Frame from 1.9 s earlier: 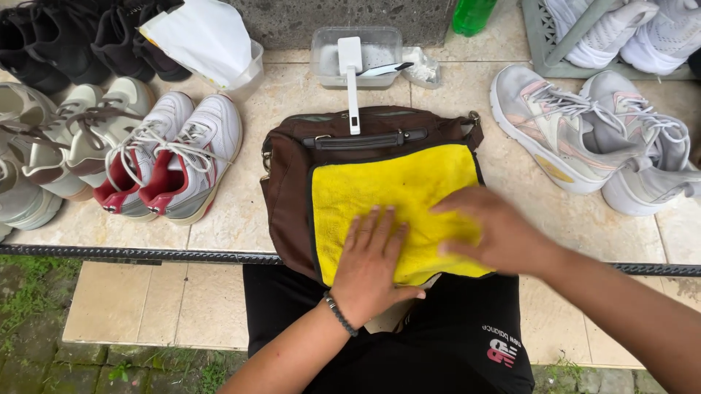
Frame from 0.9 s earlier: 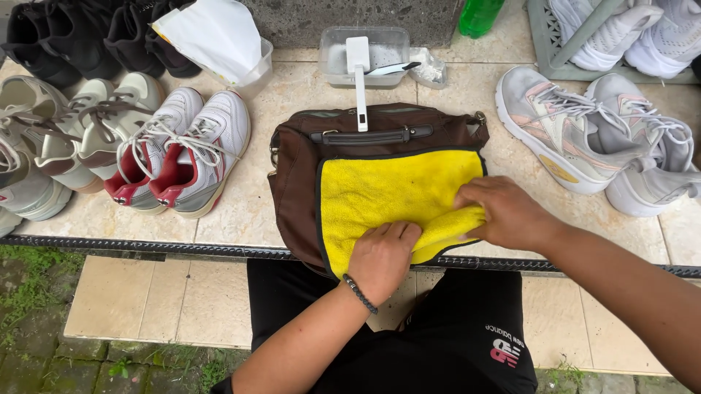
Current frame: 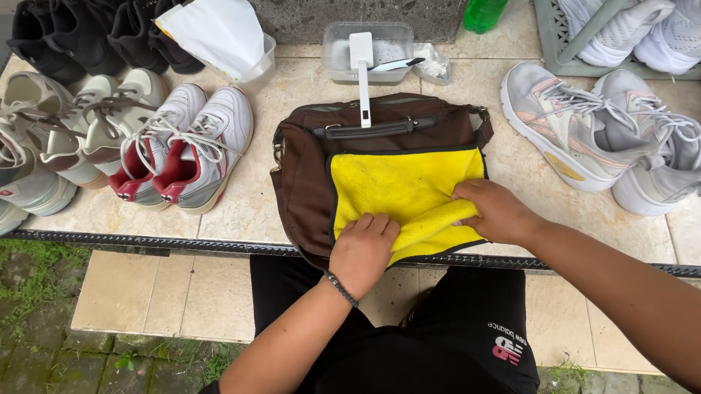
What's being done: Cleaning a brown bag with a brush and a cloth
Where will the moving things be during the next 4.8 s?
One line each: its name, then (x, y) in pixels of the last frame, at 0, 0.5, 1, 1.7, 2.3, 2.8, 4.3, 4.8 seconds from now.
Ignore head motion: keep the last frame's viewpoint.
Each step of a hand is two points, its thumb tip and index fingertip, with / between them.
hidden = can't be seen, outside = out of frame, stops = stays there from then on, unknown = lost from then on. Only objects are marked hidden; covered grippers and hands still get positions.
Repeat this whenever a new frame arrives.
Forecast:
yellow microfiber cloth: (407, 201) (413, 206) (418, 205) (416, 208) (406, 214) (344, 224) (339, 219) (339, 219)
left hand: (391, 242)/(391, 229) (394, 249)/(387, 227) (384, 249)/(380, 229) (376, 249)/(368, 238) (363, 263)/(352, 238) (313, 265)/(297, 223) (346, 253)/(326, 232) (367, 264)/(345, 228)
right hand: (459, 223)/(450, 201) (427, 243)/(416, 218) (411, 249)/(402, 226) (402, 255)/(382, 235) (406, 214)/(399, 197) (376, 214)/(365, 178) (390, 260)/(377, 241) (388, 254)/(377, 237)

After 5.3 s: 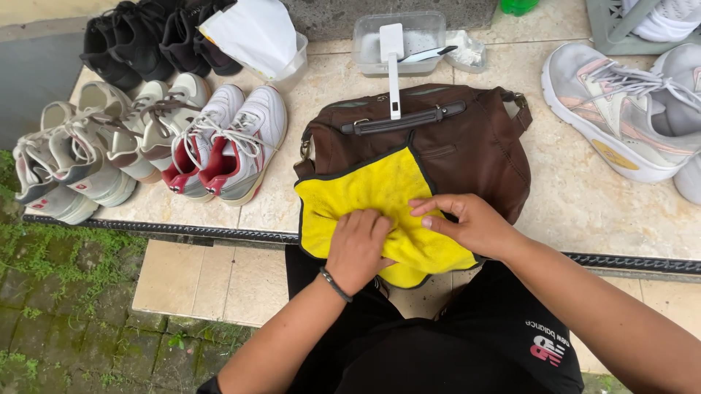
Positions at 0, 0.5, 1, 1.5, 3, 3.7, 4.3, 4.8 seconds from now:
yellow microfiber cloth: (375, 214) (377, 217) (381, 215) (379, 216) (409, 198) (413, 201) (414, 207) (413, 213)
left hand: (399, 257)/(385, 229) (402, 249)/(402, 231) (421, 241)/(409, 225) (465, 259)/(428, 218) (433, 219)/(398, 171) (433, 213)/(391, 168) (422, 212)/(388, 172) (402, 231)/(392, 200)
right hand: (422, 223)/(411, 215) (424, 216)/(413, 209) (416, 253)/(403, 247) (479, 224)/(469, 219) (416, 196)/(411, 168) (421, 181)/(413, 165) (439, 207)/(432, 188) (454, 206)/(444, 202)

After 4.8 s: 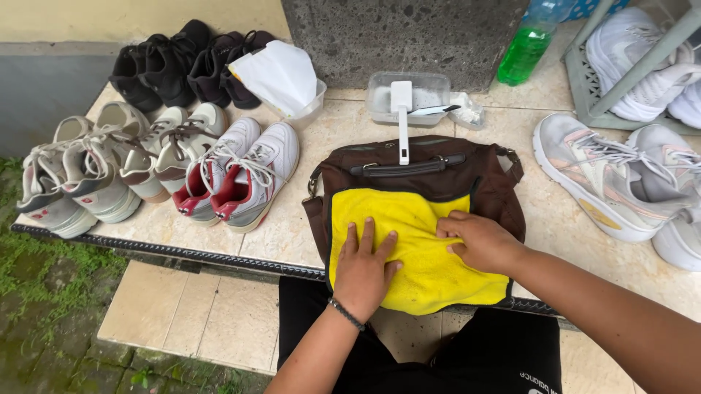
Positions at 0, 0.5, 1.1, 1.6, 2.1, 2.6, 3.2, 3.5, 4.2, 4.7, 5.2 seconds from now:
yellow microfiber cloth: (412, 247) (457, 236) (459, 224) (455, 233) (448, 232) (450, 236) (451, 236) (450, 234) (469, 217) (463, 230) (453, 226)
left hand: (402, 264)/(393, 233) (457, 299)/(440, 238) (488, 291)/(449, 227) (492, 292)/(447, 226) (486, 291)/(445, 226) stops
right hand: (451, 244)/(442, 239) (493, 224)/(506, 170) (497, 184)/(502, 160) (478, 202)/(468, 192) (451, 209)/(442, 187) (452, 220)/(438, 201) (454, 218)/(445, 211) (455, 203)/(449, 193) (525, 186)/(525, 170) (458, 208)/(452, 206) (416, 193)/(410, 172)

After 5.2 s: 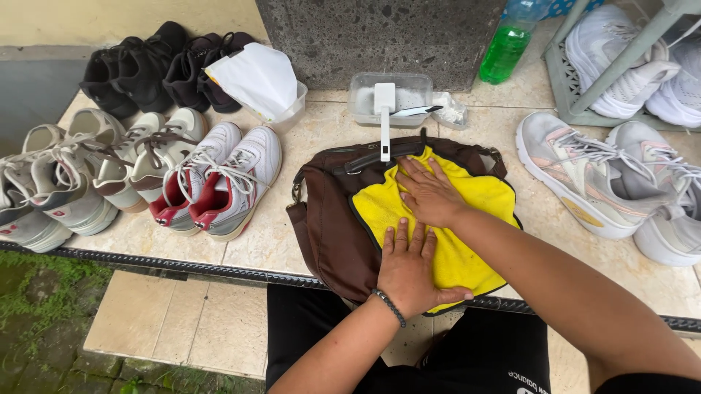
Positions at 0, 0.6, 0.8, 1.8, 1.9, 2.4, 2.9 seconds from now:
yellow microfiber cloth: (438, 228) (443, 241) (445, 232) (440, 227) (439, 228) (442, 223) (441, 232)
right hand: (402, 195)/(395, 173) (446, 234)/(442, 219) (441, 221)/(452, 183) (437, 191)/(455, 160) (439, 190)/(456, 163) (432, 177)/(459, 151) (436, 179)/(455, 170)

